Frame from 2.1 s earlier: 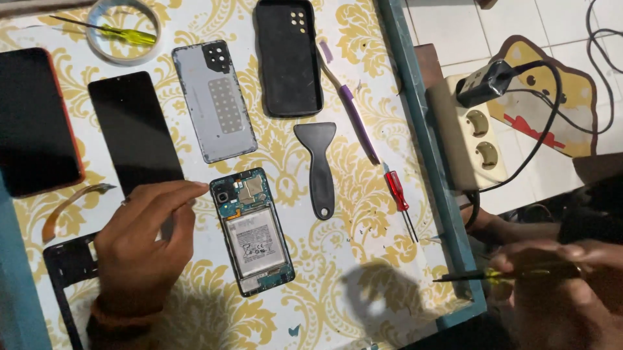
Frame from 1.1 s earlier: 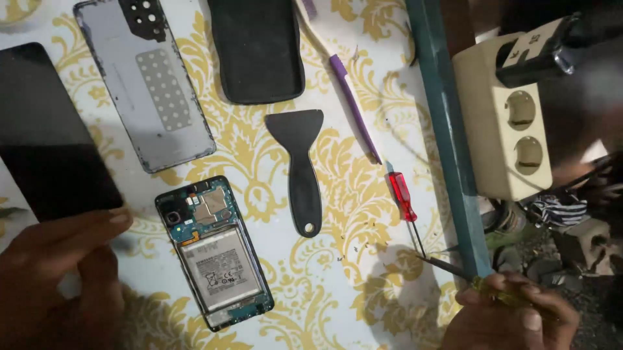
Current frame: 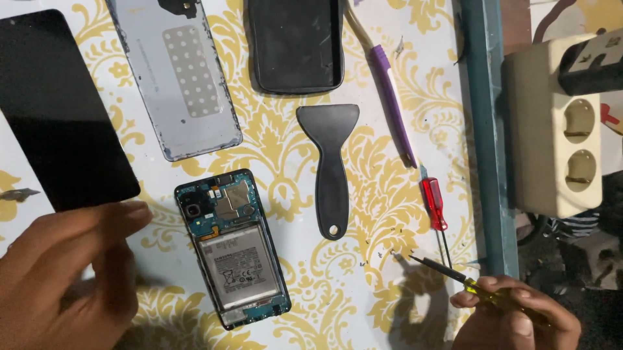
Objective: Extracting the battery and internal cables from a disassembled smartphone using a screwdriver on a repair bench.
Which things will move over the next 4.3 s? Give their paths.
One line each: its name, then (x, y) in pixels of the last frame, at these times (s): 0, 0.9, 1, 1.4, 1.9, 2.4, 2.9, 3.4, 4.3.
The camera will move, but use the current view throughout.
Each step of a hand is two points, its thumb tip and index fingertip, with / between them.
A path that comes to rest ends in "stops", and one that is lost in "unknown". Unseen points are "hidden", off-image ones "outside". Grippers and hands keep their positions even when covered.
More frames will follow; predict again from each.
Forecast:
yellow-handled screwdriver with black shaft: (477, 289) (458, 283) (458, 283) (463, 283) (482, 319) (465, 338) (464, 338) (469, 343) outside
left hand: (104, 219)/(142, 210) (102, 221)/(139, 212) (98, 226)/(139, 214) (102, 233)/(139, 218) (318, 321)/(314, 317) outside outside outside outside
right hand: (525, 316)/(524, 298) (498, 303)/(500, 292) (496, 299)/(500, 290) (510, 311)/(511, 291) (555, 331)/(532, 304) outside/(515, 321) outside/(513, 327) outside/(535, 337) outside/(523, 346)

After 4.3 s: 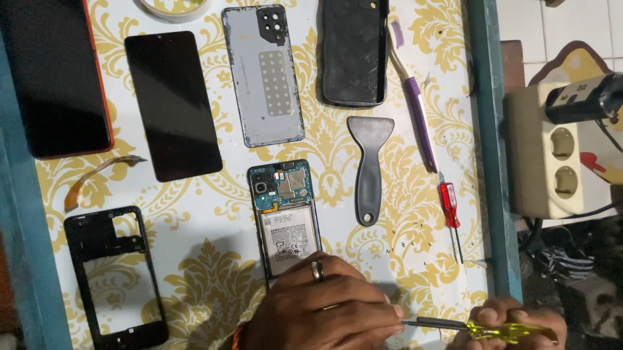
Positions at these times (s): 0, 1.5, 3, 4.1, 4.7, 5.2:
yellow-handled screwdriver with black shaft: (475, 329) (474, 336) (290, 187) (289, 201) (282, 200) (283, 201)
left hand: (401, 326)/(400, 313) (408, 331)/(405, 311) (245, 214)/(242, 178) (240, 210)/(247, 175) stops
right hand: (542, 342)/(523, 320) (522, 331)/(492, 327) (308, 197)/(312, 176) (311, 213)/(303, 201) (302, 214)/(300, 198) (303, 212)/(299, 195)

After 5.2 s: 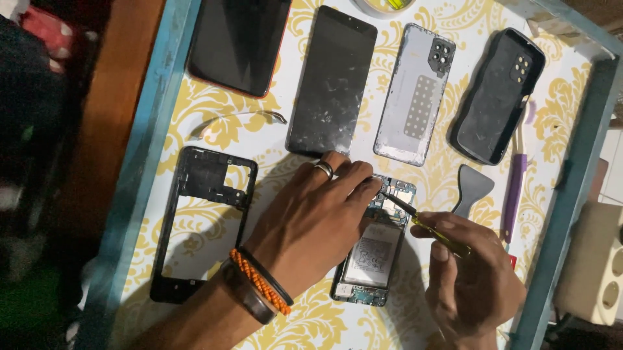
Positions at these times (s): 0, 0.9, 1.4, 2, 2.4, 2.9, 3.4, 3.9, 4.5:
yellow-handled screwdriver with black shaft: (423, 225) (424, 201) (434, 201) (443, 199) (437, 206) (437, 206) (448, 207) (459, 211) (448, 213)
left hand: (358, 211)/(378, 184) (356, 213)/(372, 191) (392, 209)/(406, 190) (400, 198)/(417, 193) (414, 200)/(419, 194) (416, 196)/(427, 187) (424, 202)/(434, 196) (399, 184)/(411, 201) (408, 192)/(423, 203)
right hand: (446, 244)/(445, 227) (429, 201)/(425, 194) (415, 197)/(445, 195) (450, 208)/(445, 176) (418, 210)/(454, 203) (439, 207)/(447, 189) (434, 208)/(447, 194) (445, 214)/(455, 181) (418, 214)/(441, 192)

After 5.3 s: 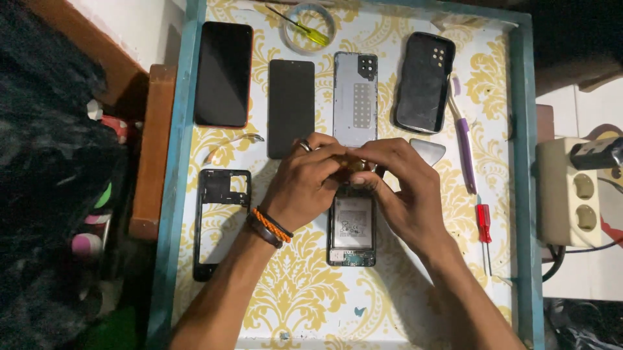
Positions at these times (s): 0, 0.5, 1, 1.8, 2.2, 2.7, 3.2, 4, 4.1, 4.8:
left hand: (342, 166)/(346, 173) (351, 166)/(353, 167) (343, 163)/(358, 167) (350, 162)/(358, 173) (341, 162)/(351, 174) (359, 163)/(358, 167) (349, 160)/(357, 172) (347, 160)/(355, 180) (345, 161)/(354, 182) (341, 162)/(348, 179)

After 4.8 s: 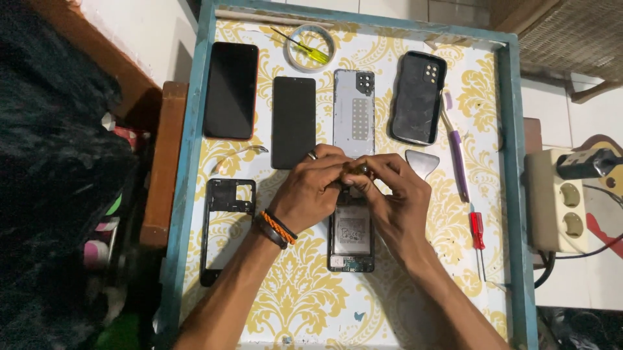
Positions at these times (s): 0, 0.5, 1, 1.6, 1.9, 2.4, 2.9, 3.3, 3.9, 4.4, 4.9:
yellow-handled screwdriver with black shaft: (363, 169) (446, 172) (451, 191) stops
black phone midframe: (228, 230) (228, 230) (228, 230) (228, 230) (228, 230) (228, 230) (228, 230) (228, 230) (228, 230) (246, 238) (320, 248)
left hand: (341, 171)/(348, 186) (344, 168)/(355, 155) (334, 165)/(350, 159) (331, 185)/(347, 165) (330, 185)/(348, 169) (337, 188)/(350, 171) (332, 172)/(343, 161) (291, 143)/(294, 132) (258, 234)/(218, 200) (267, 244)/(230, 208) (292, 247)/(314, 224)
right hand: (347, 174)/(350, 161) (465, 148)/(466, 134) (442, 177)/(463, 168) (479, 145)/(480, 143) (479, 150)/(476, 148) (486, 150)/(482, 149) (490, 150)/(488, 148) (493, 152)/(488, 150) (495, 152)/(489, 151) (494, 153)/(491, 151) (379, 205)/(369, 193)

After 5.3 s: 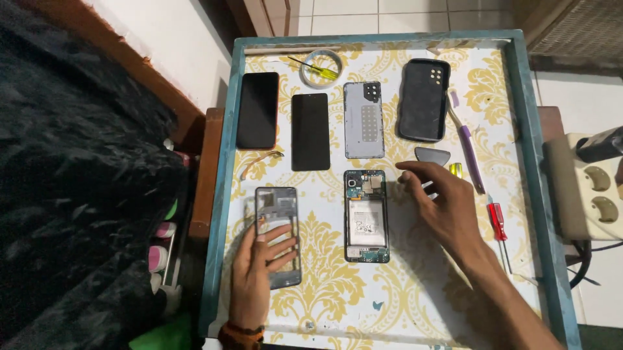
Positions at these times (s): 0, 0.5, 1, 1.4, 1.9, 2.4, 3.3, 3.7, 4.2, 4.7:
black phone midframe: (278, 237) (261, 239) stops
flex ribbon cable: (260, 158) (260, 158) (298, 184) (336, 209) (373, 202) (375, 208) (369, 209) (366, 207) (367, 208) (371, 214)
left hand: (260, 235)/(268, 215) (250, 229)/(237, 210) (239, 174)/(245, 168) (319, 189)/(324, 183) (368, 183)/(374, 173) (362, 184)/(371, 176) (347, 186)/(357, 180) (349, 187)/(357, 183) (350, 194)/(358, 188) (358, 200)/(363, 195)
right hand: (405, 176)/(399, 168) (421, 166)/(413, 161) (433, 160)/(422, 155) (412, 169)/(402, 162) (378, 204)/(380, 185) (381, 214)/(378, 199) (376, 206)/(370, 204) (380, 207)/(370, 204) (378, 208)/(370, 201) (381, 214)/(370, 200)

